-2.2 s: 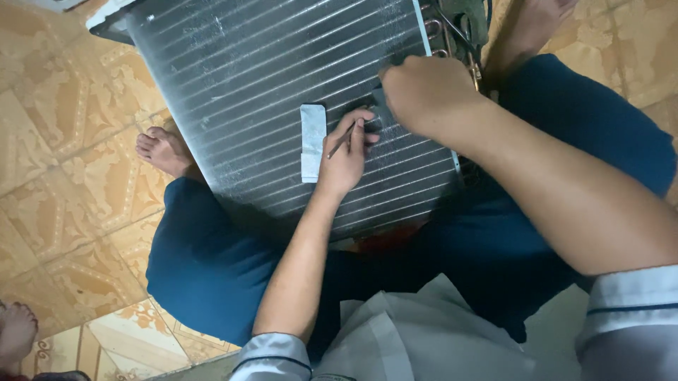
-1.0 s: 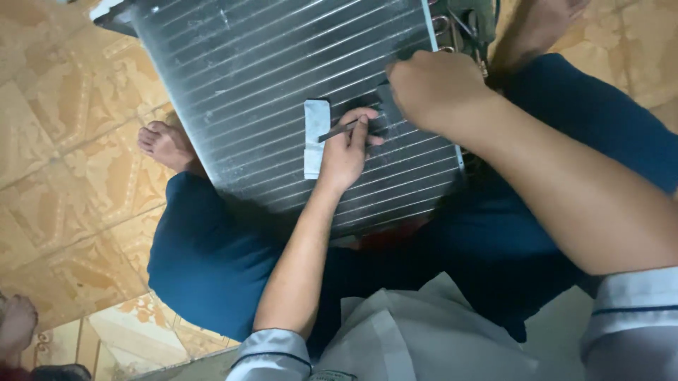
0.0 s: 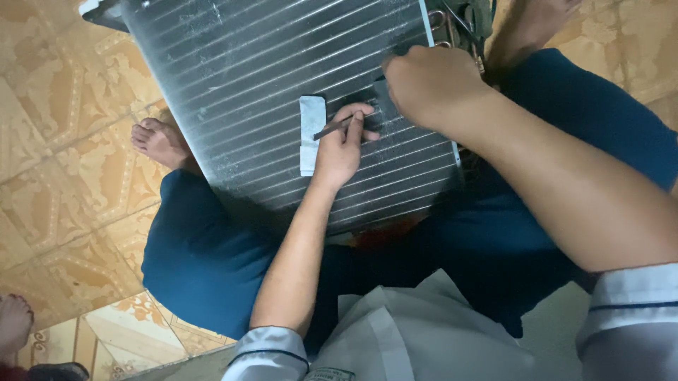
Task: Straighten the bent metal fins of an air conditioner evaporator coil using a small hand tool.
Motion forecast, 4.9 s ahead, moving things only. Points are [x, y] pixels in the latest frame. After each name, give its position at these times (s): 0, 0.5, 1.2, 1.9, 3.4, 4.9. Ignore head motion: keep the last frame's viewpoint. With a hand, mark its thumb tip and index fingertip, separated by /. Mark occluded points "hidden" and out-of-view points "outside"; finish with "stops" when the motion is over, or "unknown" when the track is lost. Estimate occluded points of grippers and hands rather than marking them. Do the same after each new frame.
flat dark scraper blade: [383, 96] [384, 96] [383, 99] [386, 110] [394, 114] [397, 108]
left hand: [358, 117]/[370, 111] [360, 118]/[374, 113] [357, 117]/[369, 109] [360, 121]/[373, 116] [362, 125]/[376, 120] [367, 125]/[380, 123]
right hand: [399, 82]/[404, 79] [403, 84]/[403, 78] [397, 78]/[404, 79] [398, 96]/[411, 101] [411, 102]/[427, 110] [413, 102]/[417, 94]

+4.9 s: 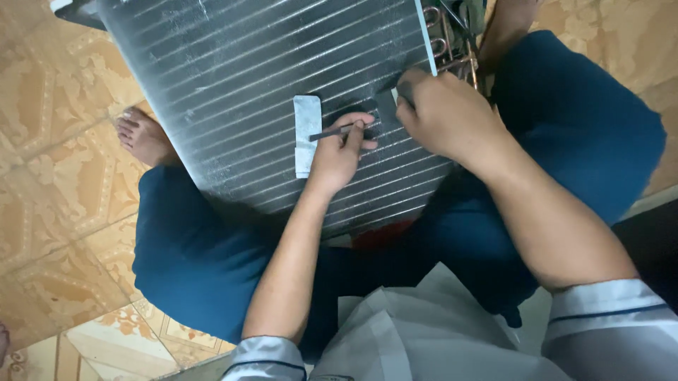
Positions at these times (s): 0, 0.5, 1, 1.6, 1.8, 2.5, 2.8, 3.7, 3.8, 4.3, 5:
left hand: [359, 125]/[372, 122] [357, 129]/[374, 125] [358, 128]/[374, 125] [360, 130]/[374, 128] [359, 131]/[374, 128] [361, 135]/[376, 132] [362, 135]/[377, 132] [363, 135]/[379, 134] [363, 136]/[379, 133] stops
right hand: [405, 102]/[409, 94] [404, 108]/[409, 95] [404, 102]/[411, 97] [406, 97]/[420, 110] [409, 102]/[421, 118] [410, 109]/[422, 124] [405, 109]/[420, 125] [407, 109]/[420, 119] [408, 109]/[419, 122] [409, 111]/[420, 122] [409, 108]/[423, 129]

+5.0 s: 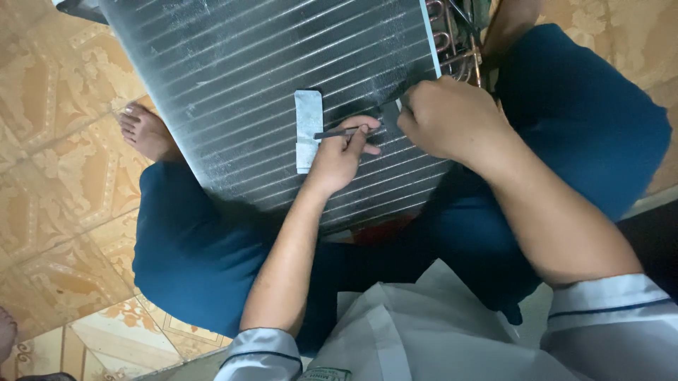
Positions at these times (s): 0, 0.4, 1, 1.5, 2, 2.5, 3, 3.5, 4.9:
metal tweezers: [347, 131] [342, 129] [300, 118] [310, 111] [336, 118] stops
left hand: [361, 130]/[376, 124] [356, 128]/[371, 122] [288, 100]/[316, 103] [298, 101]/[333, 93] [346, 110]/[360, 101] [349, 114]/[361, 96] [352, 115]/[364, 103] [349, 114]/[360, 97] [356, 115]/[365, 105]
right hand: [407, 104]/[421, 125] [405, 107]/[422, 126] [403, 107]/[424, 125] [402, 111]/[420, 124] [401, 108]/[417, 122] [402, 108]/[416, 120] [405, 113]/[421, 110] [400, 104]/[418, 109] [405, 93]/[416, 101]

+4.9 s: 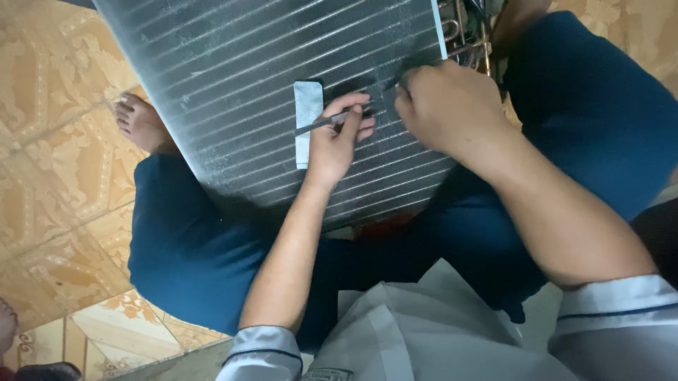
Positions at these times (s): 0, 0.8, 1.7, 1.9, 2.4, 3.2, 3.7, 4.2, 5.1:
flat dark scraper blade: [391, 101] [389, 98] [386, 94] [386, 94] [388, 96] [383, 94] [384, 98] [381, 94] [380, 92]
right hand: [409, 88]/[420, 96] [402, 86]/[417, 95] [400, 84]/[413, 89] [400, 83]/[415, 89] [404, 83]/[415, 97] [396, 83]/[413, 96] [398, 86]/[413, 103] [398, 83]/[408, 85] [394, 80]/[404, 78]

